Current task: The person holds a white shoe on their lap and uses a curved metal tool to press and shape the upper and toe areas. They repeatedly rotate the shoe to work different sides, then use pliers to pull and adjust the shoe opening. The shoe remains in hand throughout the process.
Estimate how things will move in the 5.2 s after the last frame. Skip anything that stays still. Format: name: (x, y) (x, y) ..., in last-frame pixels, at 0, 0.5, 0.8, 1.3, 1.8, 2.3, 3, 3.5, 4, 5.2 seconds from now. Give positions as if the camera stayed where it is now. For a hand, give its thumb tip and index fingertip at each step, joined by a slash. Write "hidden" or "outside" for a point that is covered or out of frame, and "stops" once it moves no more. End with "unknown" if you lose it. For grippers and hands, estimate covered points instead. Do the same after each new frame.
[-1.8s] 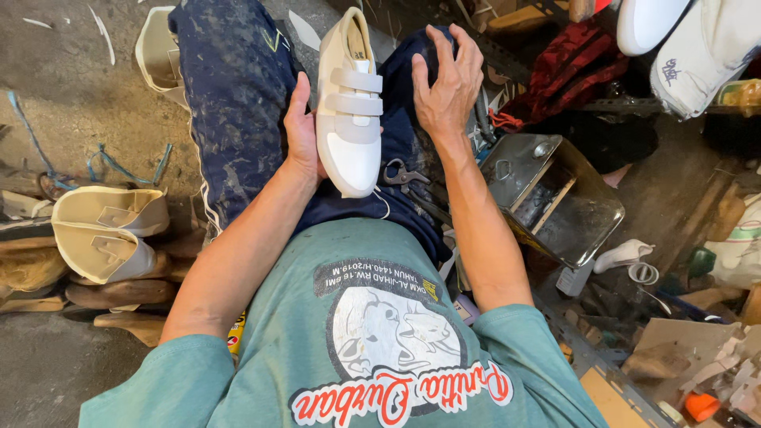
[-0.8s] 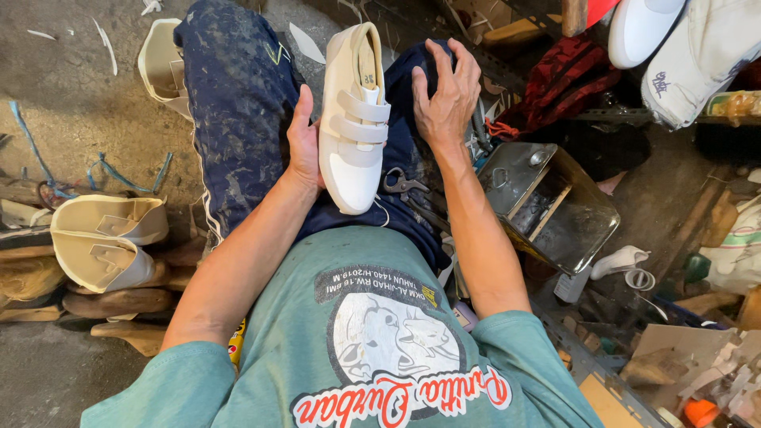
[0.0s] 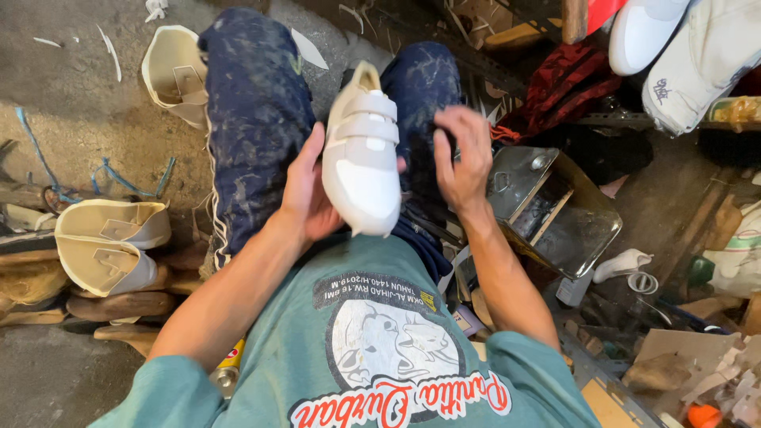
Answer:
white shoe with grey straps: (361, 152) (364, 121) (368, 118) (355, 81) (364, 96) (377, 99) (384, 87) (422, 113) (388, 105) (368, 153)
metal pincers with black handles: (431, 201) (446, 197) (438, 57) (473, 56) (384, 174) (415, 177) (410, 159) (482, 204) (442, 265) (427, 172)
left hand: (325, 131)/(385, 140) (328, 66)/(332, 26) (362, 82)/(368, 41) (364, 99)/(338, 40) (339, 135)/(358, 94) (359, 139)/(369, 100) (357, 146)/(378, 91) (433, 187)/(443, 142) (382, 182)/(373, 108) (358, 162)/(374, 138)
right hand: (442, 137)/(443, 124) (460, 215)/(418, 202) (402, 99)/(416, 85) (431, 109)/(433, 90) (381, 203)/(360, 193) (417, 206)/(399, 209) (418, 197)/(401, 180) (527, 222)/(513, 210) (452, 288)/(442, 294) (428, 181)/(424, 171)

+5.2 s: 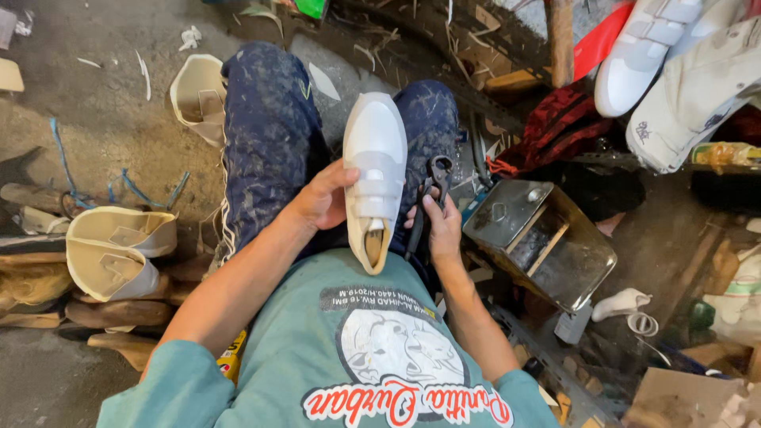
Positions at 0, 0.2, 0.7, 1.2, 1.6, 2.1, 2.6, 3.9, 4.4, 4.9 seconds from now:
white shoe with grey straps: (375, 178) (363, 169) (367, 173) (356, 155) (373, 152) (377, 142) (373, 147) (352, 128) (360, 136) (363, 149)
metal pincers with black handles: (428, 202) (429, 203) (431, 202) (445, 198) (456, 92) (411, 84) (453, 80) (381, 225) (385, 239) (380, 234)
left hand: (365, 185)/(380, 165) (356, 173)/(372, 153) (358, 178)/(376, 158) (364, 195)/(330, 131) (338, 117)/(342, 93) (382, 109)/(392, 83) (408, 103)/(392, 102) (349, 160)/(343, 120) (354, 171)/(352, 134) (346, 186)/(353, 151)
right hand: (429, 211)/(425, 202) (428, 208)/(425, 199) (428, 207)/(425, 200) (431, 214)/(440, 195) (409, 122)/(430, 114) (416, 115)/(423, 90) (412, 111)/(420, 99) (380, 254)/(362, 232) (386, 262)/(358, 243) (380, 257)/(356, 241)

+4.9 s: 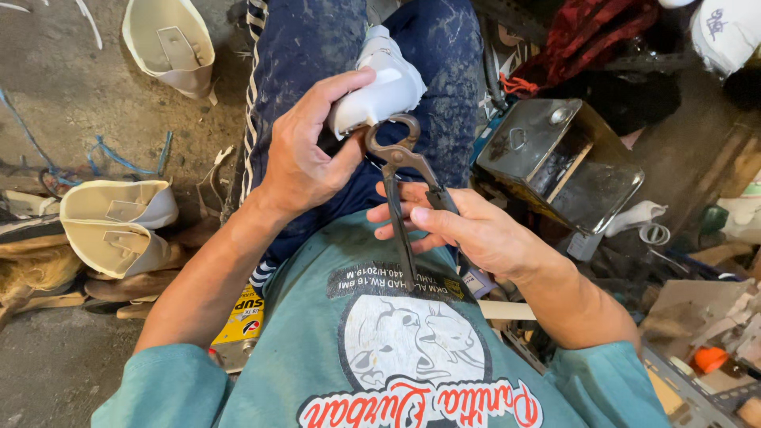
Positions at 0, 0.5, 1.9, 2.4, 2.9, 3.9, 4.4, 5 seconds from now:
white shoe with grey straps: (379, 83) (384, 93) (356, 84) (361, 81) (362, 95) (362, 100) (347, 110) (336, 88)
metal pincers with black handles: (410, 190) (424, 211) (405, 168) (390, 173) (397, 187) (402, 207) (397, 227) (392, 169)
left hand: (362, 135)/(368, 87) (362, 161)/(380, 124) (341, 121)/(337, 78) (331, 129)/(333, 91) (328, 154)/(345, 128) (342, 164)/(334, 131) (334, 174)/(336, 154) (326, 145)/(316, 106)
right hand: (416, 220)/(380, 200) (430, 235)/(405, 230) (408, 193)/(393, 176) (391, 198)/(375, 186) (401, 220)/(405, 241) (399, 229)/(395, 212) (393, 246)/(396, 243) (395, 198)/(399, 196)

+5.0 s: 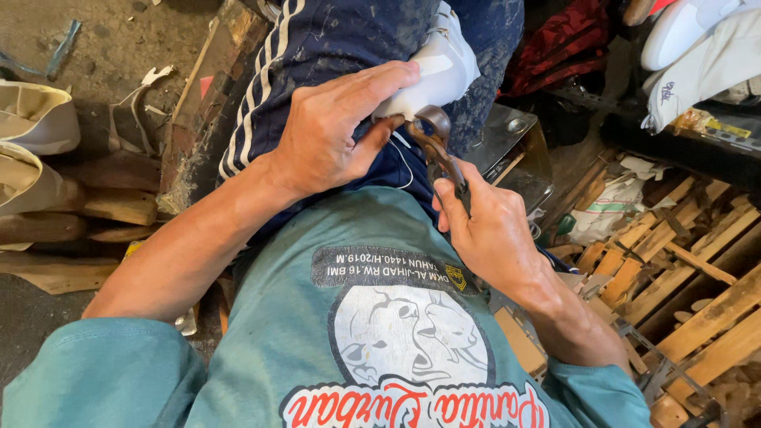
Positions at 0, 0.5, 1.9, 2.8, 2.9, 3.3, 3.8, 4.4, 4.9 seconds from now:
white shoe with grey straps: (434, 67) (445, 52) (452, 56) (471, 65) (471, 63) (465, 64) (475, 64) (467, 63) (467, 60)
metal pincers with black handles: (442, 160) (445, 143) (446, 147) (451, 121) (446, 124) (437, 123) (432, 130) (421, 138) (446, 193)
left hand: (392, 122)/(412, 82) (401, 103)/(424, 60) (424, 89)/(431, 50) (432, 85)/(435, 48) (431, 84)/(432, 46) (433, 85)/(430, 47) (435, 92)/(433, 58) (433, 85)/(428, 51) (433, 61)/(427, 23)
right hand: (444, 192)/(439, 189) (447, 173)/(443, 149) (453, 167)/(449, 148) (461, 145)/(463, 155) (454, 144)/(452, 144) (438, 143)/(436, 142) (442, 153)/(438, 168) (428, 163)/(429, 173) outside

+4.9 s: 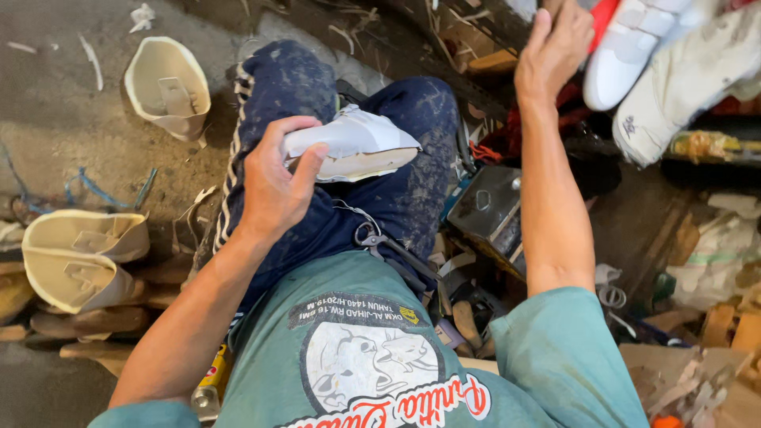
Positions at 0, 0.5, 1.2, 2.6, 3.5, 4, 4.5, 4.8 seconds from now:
white shoe with grey straps: (353, 145) (351, 149) (349, 148) (351, 150) (356, 150) (351, 150) (328, 141) (321, 135)
cobbler's hammer with wooden handle: (552, 12) (403, 94) (408, 110) (414, 150) (454, 198) (413, 161) (426, 153) (399, 137)
left hand: (320, 152)/(313, 127) (336, 154)/(305, 112) (331, 151)/(298, 102) (333, 158)/(323, 119) (336, 162)/(316, 125) (337, 169)/(312, 124) (235, 126)/(302, 119) (235, 124)/(303, 117)
right hand: (549, 10)/(565, 3) (393, 123)/(388, 122) (400, 136)/(414, 134) (406, 161)/(398, 154) (393, 190)/(386, 164) (394, 182)/(391, 180) (418, 173)/(412, 161) (390, 159)/(392, 149)

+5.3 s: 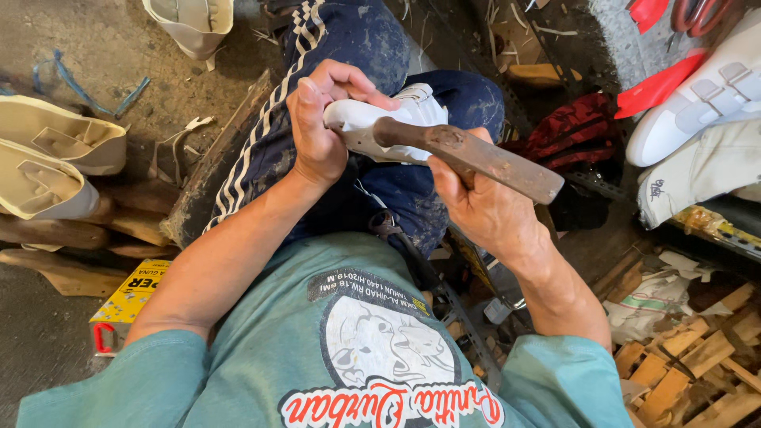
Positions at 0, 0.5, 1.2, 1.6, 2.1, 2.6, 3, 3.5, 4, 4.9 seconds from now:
white shoe with grey straps: (386, 124) (398, 138) (426, 164) (462, 150) (434, 148) (426, 144) (426, 143) (427, 140) (428, 146) (424, 151)
cobbler's hammer with wooden handle: (461, 152) (481, 166) (523, 212) (508, 212) (555, 217) (532, 186) (514, 173) (513, 175) (569, 202) (481, 203)
left hand: (308, 87)/(372, 96) (318, 99)/(373, 101) (466, 250)/(499, 201) (433, 186)/(445, 140) (427, 183)/(434, 139) (424, 182)/(431, 138) (424, 181)/(431, 137) (423, 180)/(432, 136) (424, 184)/(429, 145) (413, 187)/(434, 142)
right hand: (436, 169)/(448, 160) (461, 183)/(466, 164) (513, 214)/(504, 226) (497, 215)/(486, 226) (532, 213)/(525, 197) (506, 184)/(510, 174) (504, 173)/(504, 159) (513, 184)/(520, 175) (548, 203)/(539, 194) (465, 206)/(480, 191)

